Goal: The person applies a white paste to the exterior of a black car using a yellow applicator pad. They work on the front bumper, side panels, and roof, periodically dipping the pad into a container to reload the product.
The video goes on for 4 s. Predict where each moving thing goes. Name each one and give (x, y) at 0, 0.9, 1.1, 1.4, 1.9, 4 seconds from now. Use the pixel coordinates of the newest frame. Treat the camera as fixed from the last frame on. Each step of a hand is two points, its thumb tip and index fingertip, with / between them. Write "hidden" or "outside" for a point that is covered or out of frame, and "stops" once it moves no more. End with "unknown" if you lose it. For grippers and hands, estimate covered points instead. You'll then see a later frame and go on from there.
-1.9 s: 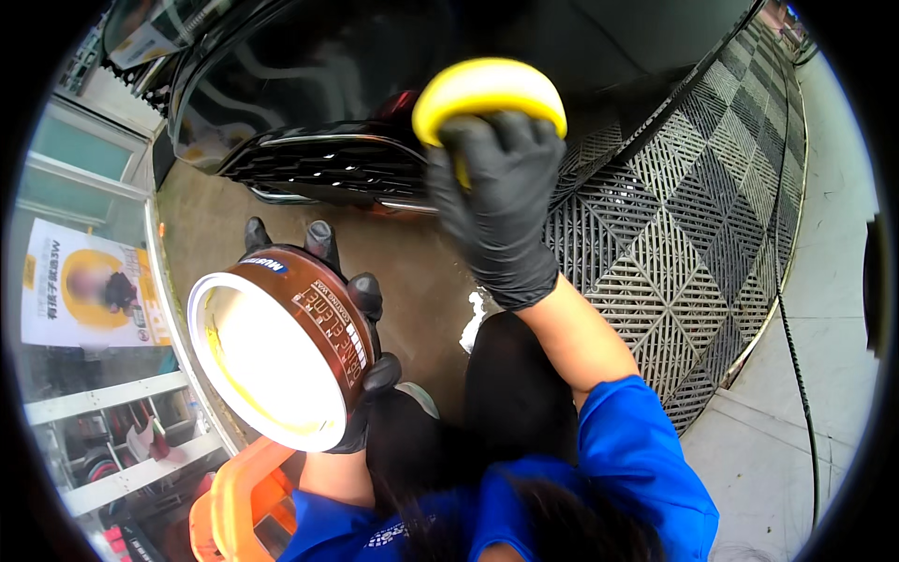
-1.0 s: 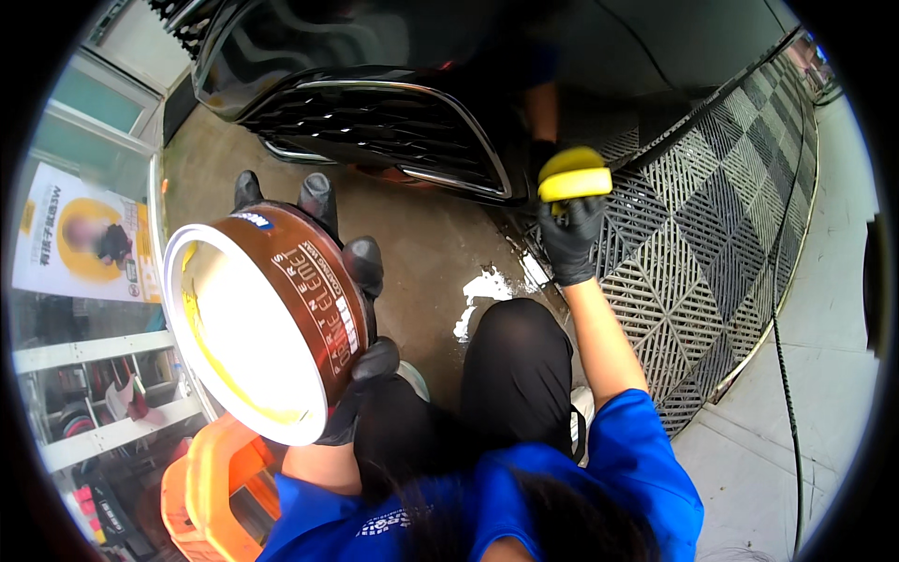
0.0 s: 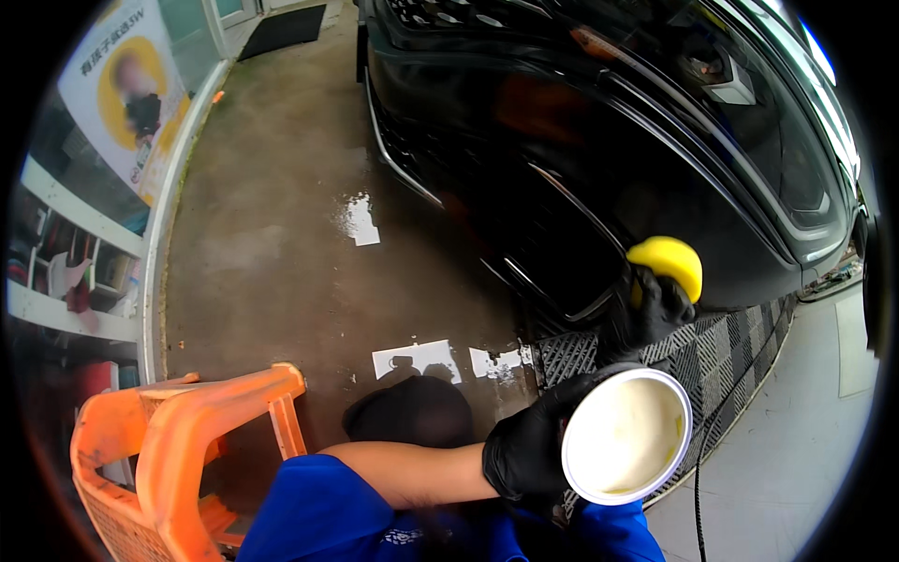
yellow foam applicator pad: hidden hidden (480, 279) (432, 182) (477, 221) (740, 340)
brown tub of white wax paste: (625, 434) (647, 447) (624, 439) (590, 391) (585, 383) (562, 397)
left hand: (597, 402)/(633, 391) (613, 400)/(652, 384) (575, 389)/(627, 383) (518, 340)/(564, 334) (519, 336)/(575, 331) (558, 343)/(583, 370)

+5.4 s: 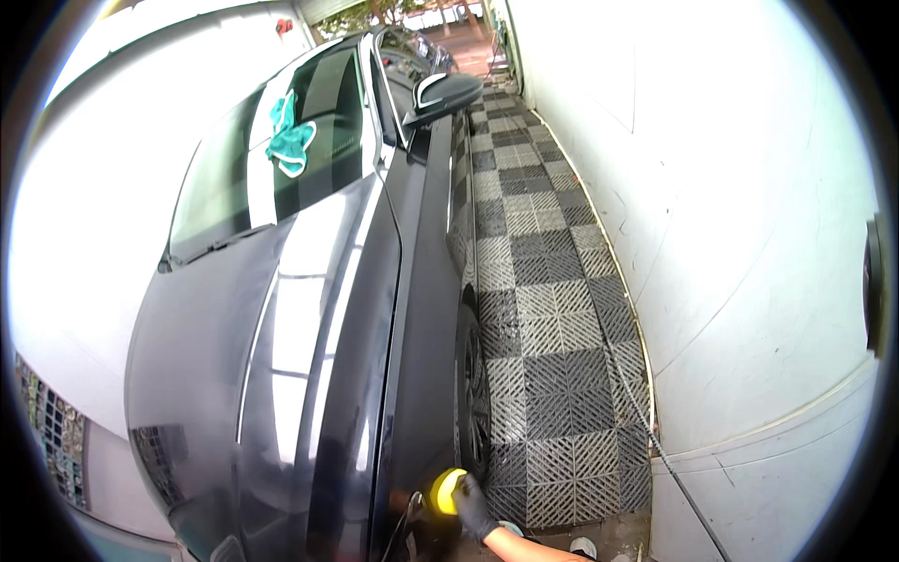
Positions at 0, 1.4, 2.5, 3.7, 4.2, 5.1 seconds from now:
yellow foam applicator pad: (451, 492) (369, 507) (435, 459) (442, 419) (393, 412) (436, 371)
right hand: (448, 491)/(449, 482) (375, 525)/(373, 517) (424, 462)/(427, 453) (440, 414)/(442, 416) (393, 433)/(392, 424) (438, 384)/(435, 382)

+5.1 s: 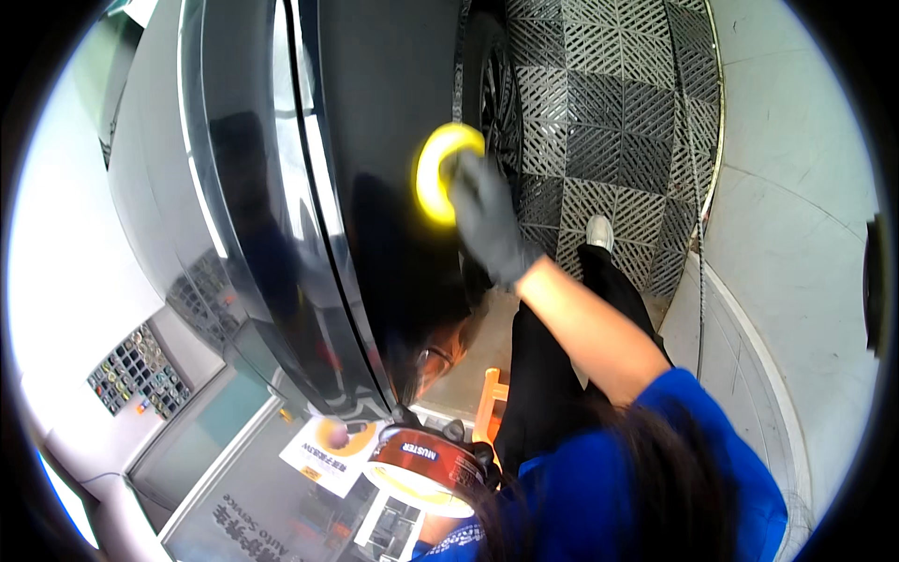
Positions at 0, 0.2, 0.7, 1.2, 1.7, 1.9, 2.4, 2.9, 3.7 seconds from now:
yellow foam applicator pad: (449, 171) (461, 141) (418, 171) (403, 85) (394, 141) (392, 122) (479, 55) (448, 58) outside
right hand: (453, 196)/(449, 189) (468, 125)/(455, 120) (428, 170)/(425, 170) (394, 110)/(391, 111) (382, 127)/(387, 135) (393, 114)/(405, 125) (494, 35)/(478, 41) (456, 58)/(449, 70) (339, 5)/(345, 10)

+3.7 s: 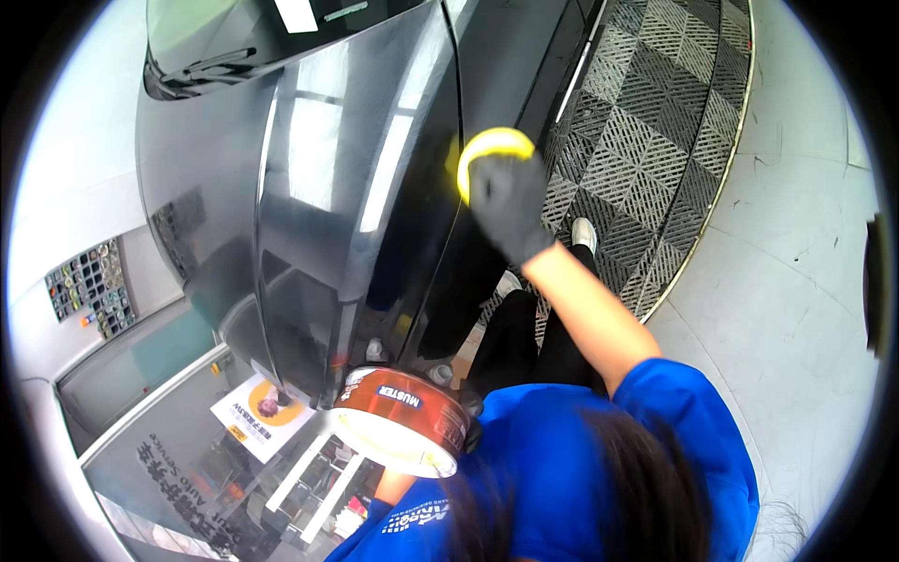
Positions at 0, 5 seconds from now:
yellow foam applicator pad: (493, 160) (528, 94)
right hand: (473, 176)/(475, 182) (557, 124)/(527, 107)

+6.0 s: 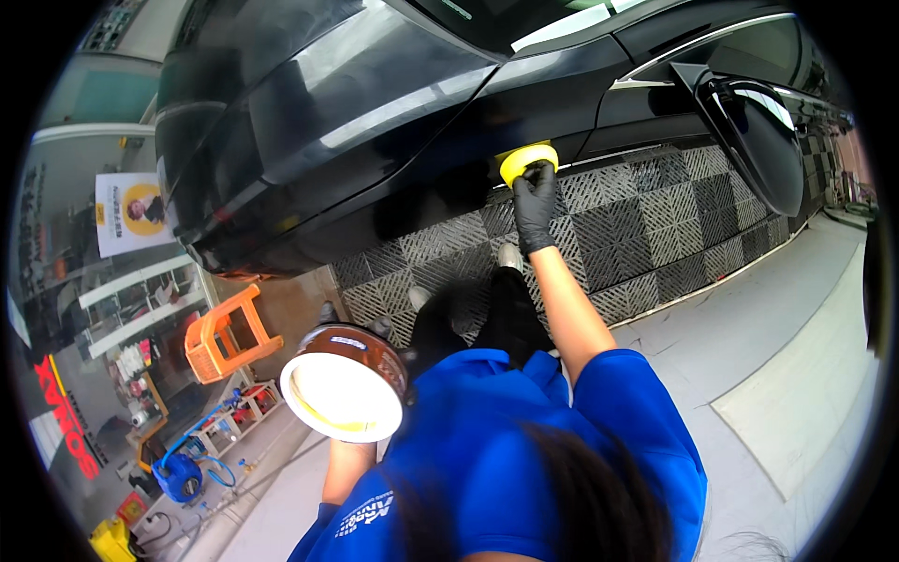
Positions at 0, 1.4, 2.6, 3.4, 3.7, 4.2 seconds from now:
yellow foam applicator pad: (530, 164) (506, 164) (419, 213) (388, 232) (362, 235) (488, 201)
brown tub of white wax paste: (344, 384) (480, 248) (490, 251) (488, 255) (483, 253) (474, 250)
left hand: (312, 362)/(340, 334) (477, 240)/(491, 238) (480, 235)/(496, 237) (482, 252)/(498, 241) (474, 253)/(489, 250) (479, 254)/(485, 242)
right hand: (526, 172)/(534, 164) (511, 163)/(505, 158) (420, 215)/(424, 212) (391, 237)/(384, 240) (357, 252)/(358, 251) (491, 204)/(490, 203)

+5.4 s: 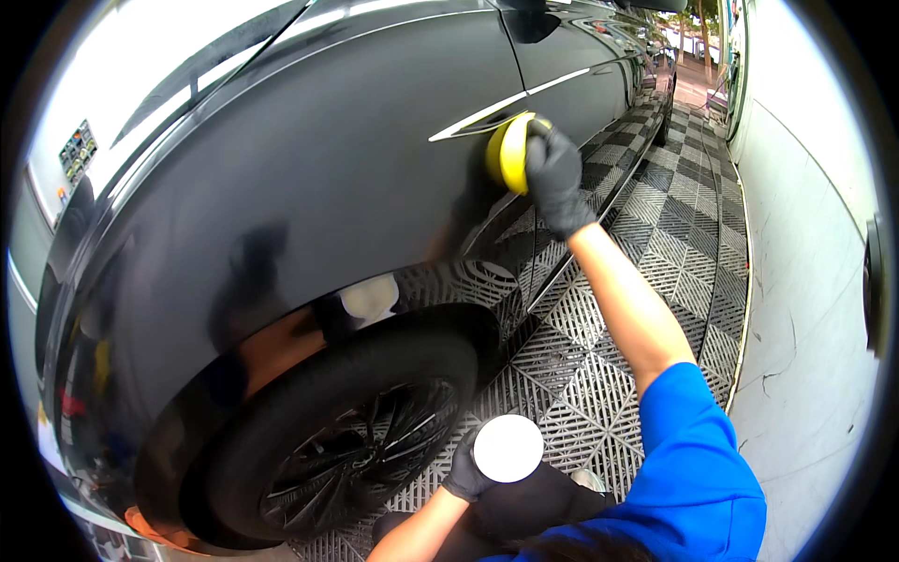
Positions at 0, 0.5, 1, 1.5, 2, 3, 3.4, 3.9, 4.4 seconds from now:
yellow foam applicator pad: (523, 152) (412, 194) (499, 215) (494, 226) (307, 293) (459, 284) (471, 267) (512, 255) (507, 294)
brown tub of white wax paste: (507, 448) (500, 451) (508, 450) (509, 448) (430, 508) (391, 531) stops
left hand: (494, 432)/(515, 425) (472, 429)/(508, 423) (481, 424)/(513, 418) (513, 449)/(512, 423) (430, 492)/(445, 483) (360, 524)/(376, 502) (358, 518)/(370, 502) (365, 511)/(374, 494) (354, 522)/(370, 505)
right hand: (532, 137)/(520, 130) (412, 194)/(417, 165) (508, 222)/(501, 204) (498, 237)/(499, 209) (297, 360)/(282, 327) (450, 313)/(460, 288) (482, 290)/(480, 277) (514, 271)/(512, 252) (501, 303)/(502, 297)

